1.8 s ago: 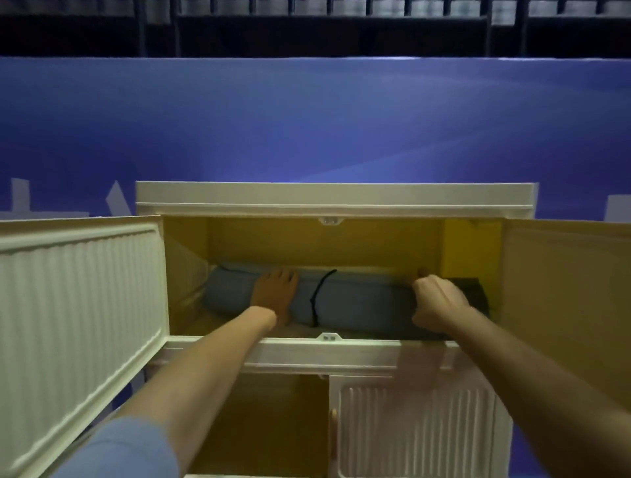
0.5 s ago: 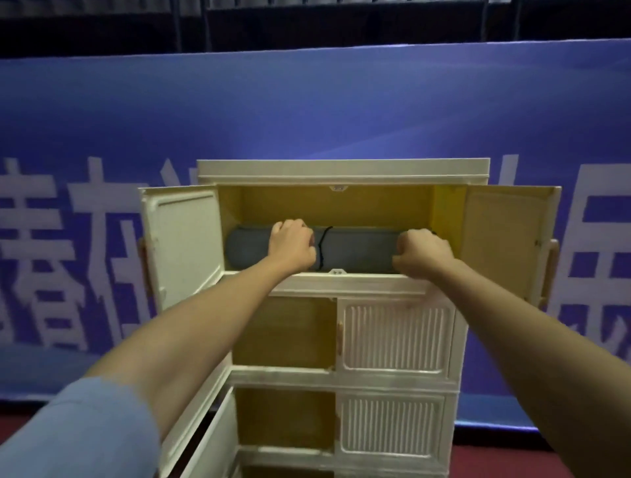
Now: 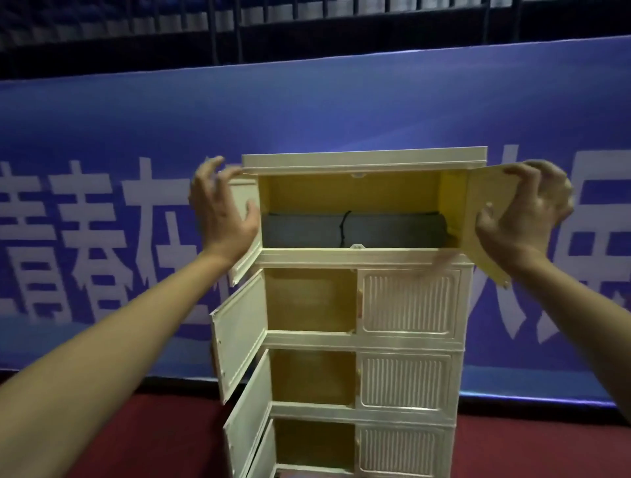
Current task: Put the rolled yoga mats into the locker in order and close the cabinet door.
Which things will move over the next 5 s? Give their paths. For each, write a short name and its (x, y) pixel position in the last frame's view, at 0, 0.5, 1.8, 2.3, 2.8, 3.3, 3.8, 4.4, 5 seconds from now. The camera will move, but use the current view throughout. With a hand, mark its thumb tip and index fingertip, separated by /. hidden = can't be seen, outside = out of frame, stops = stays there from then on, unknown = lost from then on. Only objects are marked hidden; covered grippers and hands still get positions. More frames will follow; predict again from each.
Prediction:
light blue rolled yoga mat: hidden hidden (397, 443) (397, 443) (384, 450) (383, 460) (392, 437) (382, 385) (365, 347)
cream ribbed cabinet door: (245, 225) (277, 216) (323, 246) stops
cream ribbed cabinet door: (490, 222) (460, 219) (412, 243) stops
cream ribbed cabinet door: (407, 302) (407, 302) (416, 302) (479, 334) stops
left hand: (254, 201)/(234, 170) (298, 248)/(285, 243) (390, 322)/(386, 326) (368, 468)/(367, 471) outside/(387, 476) outside outside/(369, 468) (391, 410)/(356, 371) (374, 367)/(341, 350)
right hand: (486, 207)/(510, 170) (435, 239)/(445, 246) (384, 452)/(388, 444) (403, 476)/(404, 473) (404, 459)/(402, 454) (407, 453)/(402, 448) (390, 472)/(386, 470) (405, 417)/(391, 391) (399, 355)/(367, 331)

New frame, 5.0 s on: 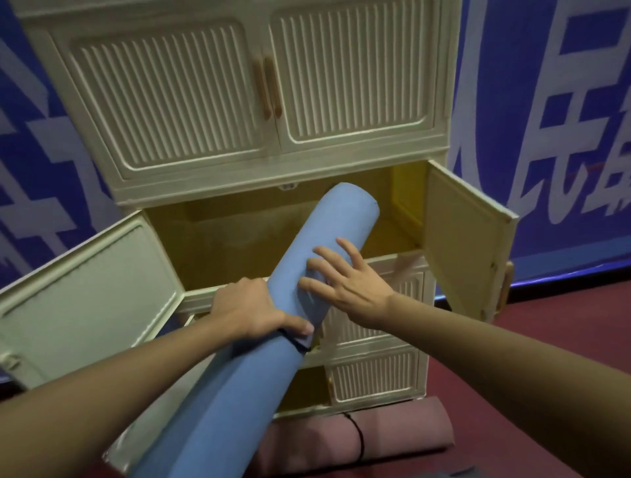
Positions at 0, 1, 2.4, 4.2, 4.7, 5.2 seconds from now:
light blue rolled yoga mat: (276, 330) (278, 284) (295, 232) (309, 240) (317, 234) (307, 246)
left hand: (318, 326)/(270, 312) (275, 333)/(246, 281) (265, 268)/(260, 213) (275, 256)/(258, 247) (281, 256)/(269, 240) (206, 247)/(187, 232)
right hand: (351, 296)/(303, 276) (329, 288)/(312, 246) (343, 244)/(345, 203) (356, 248)/(347, 212) (370, 251)/(371, 227) (397, 221)/(407, 196)

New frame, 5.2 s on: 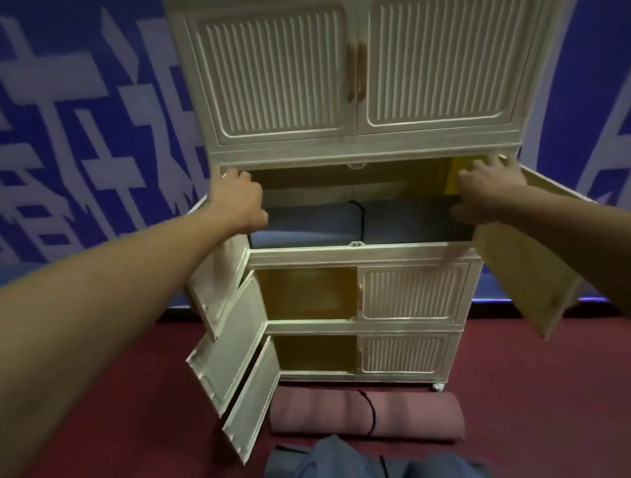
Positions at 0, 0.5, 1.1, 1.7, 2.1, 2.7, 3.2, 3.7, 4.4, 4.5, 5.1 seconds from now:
cream ribbed cabinet door: (217, 271) (239, 260) (290, 217) (288, 208) stops
cream ribbed cabinet door: (532, 256) (508, 245) (430, 205) (420, 202) stops
cream ribbed cabinet door: (412, 292) (412, 292) (412, 292) (412, 292) (412, 292) (412, 292) (412, 292) (412, 292) (419, 307) (433, 317) (507, 342)
left hand: (265, 212)/(249, 197) (227, 214)/(220, 217) (339, 203)/(333, 203) (347, 296)/(353, 304) (351, 389)/(350, 398) (345, 432)/(338, 428) (346, 441)/(333, 437) (353, 365)/(349, 365) (375, 328)/(383, 334) (376, 354)/(383, 355) (363, 439)/(348, 406)
right hand: (452, 210)/(466, 186) (514, 204)/(531, 218) (392, 195)/(384, 214) (355, 304)/(350, 308) (376, 394)/(383, 406) (373, 421)/(374, 426) (368, 348)/(365, 352) (371, 384)/(370, 387) (376, 390)/(377, 398) (365, 409)/(368, 420) (383, 368)/(385, 371)

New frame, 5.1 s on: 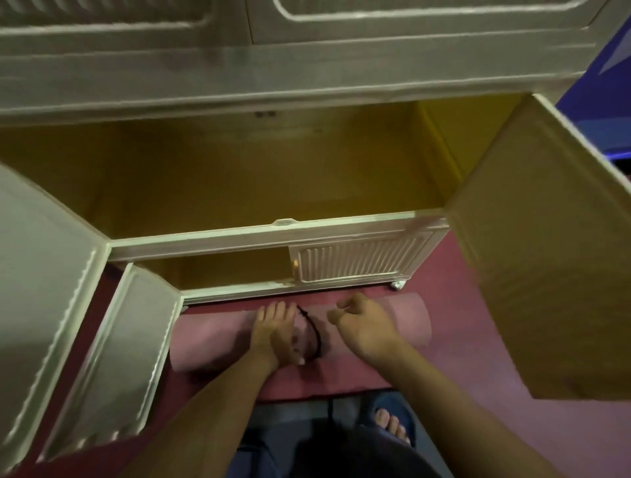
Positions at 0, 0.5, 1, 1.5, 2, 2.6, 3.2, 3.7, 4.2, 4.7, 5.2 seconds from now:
pink rolled yoga mat: (303, 333) (306, 358) (320, 375) (343, 410) (345, 325) (297, 180) (271, 181) (264, 169) stops
cream ribbed cabinet door: (41, 306) (41, 306) (41, 306) (41, 306) (41, 306) (41, 306) (41, 306) (41, 306) (41, 306) (41, 306) (89, 266)
cream ribbed cabinet door: (547, 256) (547, 256) (547, 256) (547, 256) (547, 256) (547, 256) (547, 256) (547, 256) (547, 256) (547, 256) (494, 246)
left hand: (303, 380)/(285, 332) (304, 401)/(304, 344) (279, 437)/(308, 340) (279, 467)/(327, 349) (262, 353)/(331, 244) (268, 212)/(275, 142) (292, 211)/(286, 150) (284, 256)/(275, 201) (301, 210)/(284, 209) (193, 265)/(183, 229) outside
right hand: (330, 310)/(334, 311) (348, 312)/(347, 308) (359, 429)/(388, 338) outside/(462, 437) (399, 455)/(447, 334) (357, 209)/(383, 156) (357, 221)/(359, 177) (302, 351)/(307, 312) (291, 344)/(302, 332) (356, 302)/(355, 291) (609, 316)/outside

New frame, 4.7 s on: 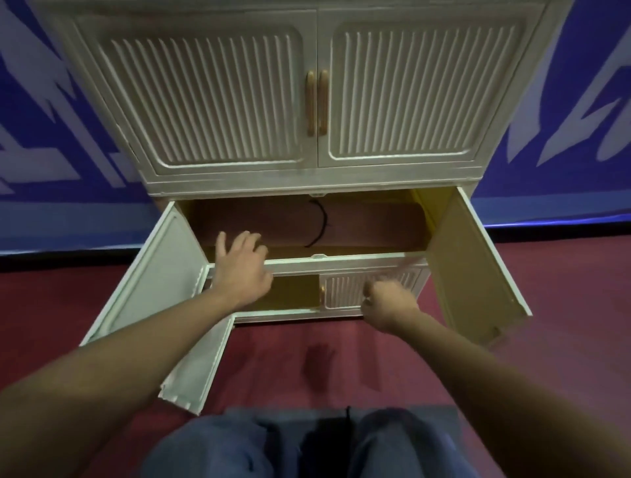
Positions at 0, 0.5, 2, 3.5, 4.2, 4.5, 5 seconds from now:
dark gray rolled yoga mat: (335, 424) (335, 424) (335, 424) (335, 424) (335, 424) (335, 424) (341, 442)
cream ribbed cabinet door: (153, 276) (179, 287) (252, 235) stops
cream ribbed cabinet door: (475, 271) (467, 277) (388, 225) stops
left hand: (270, 272)/(264, 252) (149, 290)/(138, 307) (316, 379)/(312, 386) outside outside outside outside/(322, 392)
right hand: (368, 300)/(368, 296) (496, 294)/(517, 292) (353, 311)/(353, 316) (381, 440)/(385, 451) outside (446, 469)/(442, 468) (375, 415)/(378, 419)

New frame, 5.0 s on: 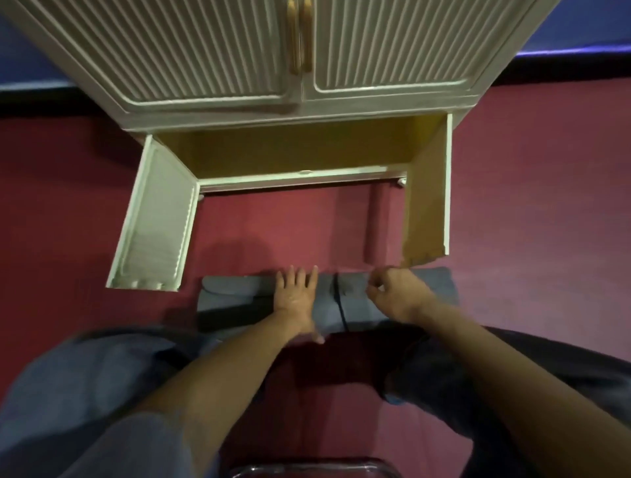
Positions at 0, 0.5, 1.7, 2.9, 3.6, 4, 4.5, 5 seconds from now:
dark gray rolled yoga mat: (330, 302) (330, 303) (334, 214) (330, 305) (326, 266) (327, 260) (322, 209) (323, 202)
left hand: (324, 340)/(311, 264) (316, 338)/(325, 280) (251, 457)/(101, 377) outside/(323, 395) (306, 213)/(294, 246) (333, 203)/(304, 225) (279, 157)/(275, 173) (308, 162)/(296, 189)
right hand: (369, 288)/(372, 290) (385, 304)/(383, 293) (376, 420)/(454, 267) outside/(413, 344) (352, 306)/(378, 259) (319, 246)/(350, 226) (316, 244)/(336, 195) (324, 236)/(354, 201)

